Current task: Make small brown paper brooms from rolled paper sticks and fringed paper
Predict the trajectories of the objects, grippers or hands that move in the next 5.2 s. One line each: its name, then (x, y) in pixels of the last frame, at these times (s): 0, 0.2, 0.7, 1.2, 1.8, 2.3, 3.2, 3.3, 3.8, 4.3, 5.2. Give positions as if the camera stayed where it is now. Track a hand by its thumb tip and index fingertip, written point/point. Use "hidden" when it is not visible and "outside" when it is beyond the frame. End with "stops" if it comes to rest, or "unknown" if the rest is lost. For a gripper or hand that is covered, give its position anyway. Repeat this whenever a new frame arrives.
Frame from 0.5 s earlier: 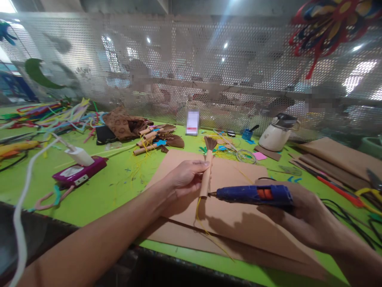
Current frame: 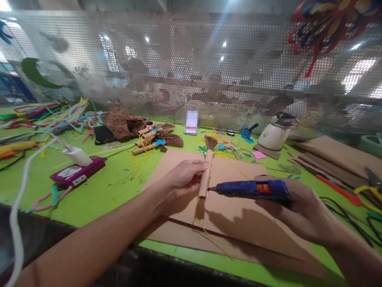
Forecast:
small brown paper broom with yellow string: (207, 167) (207, 167) (209, 168) (208, 168) (209, 167) (207, 167) (207, 167) (207, 167) (207, 163) (207, 160) (204, 150)
blue hot glue gun: (255, 190) (254, 188) (251, 195) (258, 197) (259, 190) (261, 200) (253, 208) (254, 211) (270, 158) (245, 160) (244, 169)
left hand: (212, 168)/(213, 169) (213, 167)/(212, 169) (213, 170)/(212, 169) (210, 169)/(214, 169) (212, 169)/(215, 169) (210, 167)/(216, 166) (209, 167)/(213, 169) (209, 167)/(212, 168) (213, 167)/(210, 166) (214, 165)/(210, 165) (210, 157)/(206, 155)
right hand: (260, 201)/(264, 207) (257, 198)/(265, 206) (256, 206)/(255, 208) (261, 208)/(266, 215) (261, 201)/(258, 200) (263, 211)/(259, 209) (268, 214)/(246, 198) (270, 217)/(248, 199) (265, 166)/(266, 163) (245, 166)/(245, 160) (205, 184)/(211, 188)

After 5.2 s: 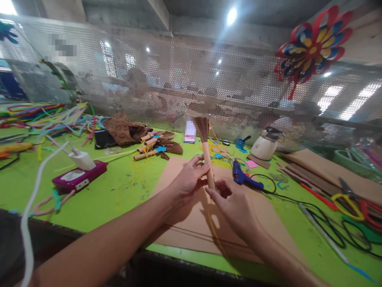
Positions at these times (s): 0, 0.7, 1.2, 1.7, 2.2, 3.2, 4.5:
left hand: (215, 164)/(210, 162) (218, 166)/(212, 163) (215, 164)/(214, 163) (210, 160)/(208, 158) (209, 156)/(207, 157) (209, 156)/(210, 157) (217, 164)/(215, 163)
right hand: (209, 189)/(213, 193) (212, 189)/(214, 191) (213, 190)/(213, 192) (213, 196)/(215, 201) (214, 199)/(216, 203) (212, 199)/(218, 208) (214, 197)/(215, 201)

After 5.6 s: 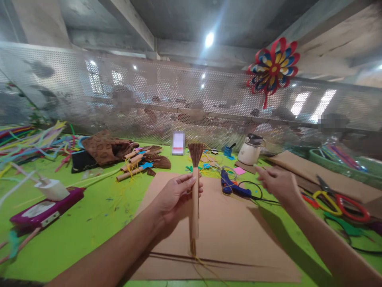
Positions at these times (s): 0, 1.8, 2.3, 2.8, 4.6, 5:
small brown paper broom with yellow string: (195, 189) (179, 194) (186, 190) hidden hidden hidden
blue hot glue gun: (229, 185) (210, 208) (210, 190) (207, 197) (198, 182) (201, 184)
long translucent glue stick: hidden hidden hidden hidden (266, 159) (253, 174)
left hand: (200, 180)/(200, 181) (185, 185)/(180, 186) (199, 192)/(200, 191) unknown
right hand: (256, 171)/(260, 185) (223, 219)/(213, 208) (216, 203)/(211, 190) (215, 205)/(211, 189) (270, 158)/(272, 156) (263, 160)/(261, 159)

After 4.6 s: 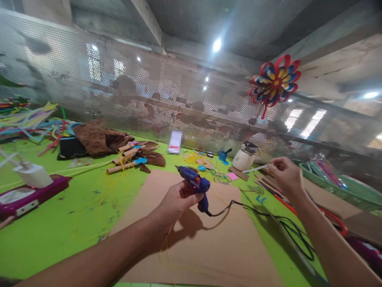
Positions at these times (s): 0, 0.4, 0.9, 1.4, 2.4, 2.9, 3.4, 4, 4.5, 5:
long translucent glue stick: (260, 167) (247, 180) (246, 180) (253, 201) (257, 206) (257, 215) (254, 215) (250, 211) (248, 217) (251, 208)
right hand: (264, 167)/(266, 165) (258, 167)/(256, 167) (237, 183)/(234, 185) (246, 204)/(240, 199) (244, 208)/(242, 199) (241, 209)/(238, 211) (242, 208)/(237, 224) (240, 203)/(236, 221) (230, 211)/(228, 203) (229, 207)/(229, 202)

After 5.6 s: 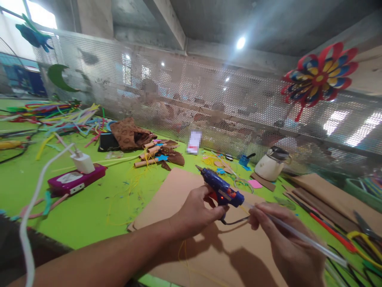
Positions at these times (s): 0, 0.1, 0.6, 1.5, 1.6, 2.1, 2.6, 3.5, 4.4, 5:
small brown paper broom with yellow string: hidden hidden hidden hidden hidden (204, 188) (202, 201) (209, 186) (210, 183) (213, 189)
blue hot glue gun: (221, 189) (222, 189) (222, 189) (222, 189) (222, 189) (233, 204) (273, 194) (269, 195) (266, 203) (262, 200)
long translucent glue stick: (291, 231) (289, 237) (293, 234) (289, 228) (289, 228) (287, 261) (355, 237) (353, 223) (337, 222) (331, 224)
left hand: (227, 208)/(226, 201) (227, 208)/(227, 202) (228, 208)/(227, 199) (227, 210)/(226, 201) (227, 210)/(227, 201) (230, 223)/(236, 215) (209, 193)/(202, 202) (217, 190)/(210, 191) (219, 191)/(218, 189) (221, 187)/(222, 189)
right hand: (257, 216)/(257, 211) (256, 218)/(255, 212) (256, 220)/(255, 216) (256, 215)/(254, 216) (256, 216)/(254, 217) (230, 214)/(223, 199) (273, 191)/(255, 191) (273, 195)/(254, 204) (271, 204)/(255, 216) (263, 205)/(254, 216)

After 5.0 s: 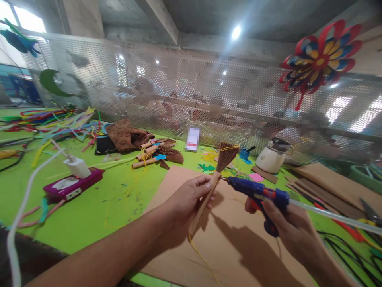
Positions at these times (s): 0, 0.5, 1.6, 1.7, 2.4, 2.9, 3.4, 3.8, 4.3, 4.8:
blue hot glue gun: (261, 195) (259, 197) (255, 201) (256, 201) (258, 199) (257, 202) (259, 200) (257, 204) (258, 203) (251, 212)
long translucent glue stick: (335, 217) (336, 223) (336, 232) (337, 232) (341, 232) (340, 235) (343, 234) (339, 237) (338, 236) (332, 246)
right hand: (262, 200)/(254, 212) (257, 205)/(253, 217) (255, 210)/(254, 219) (256, 209)/(256, 221) (258, 209)/(259, 221) (257, 211)/(256, 218) (258, 207)/(254, 212) (256, 213)/(249, 206) (257, 212)/(252, 213) (251, 223)/(248, 215)

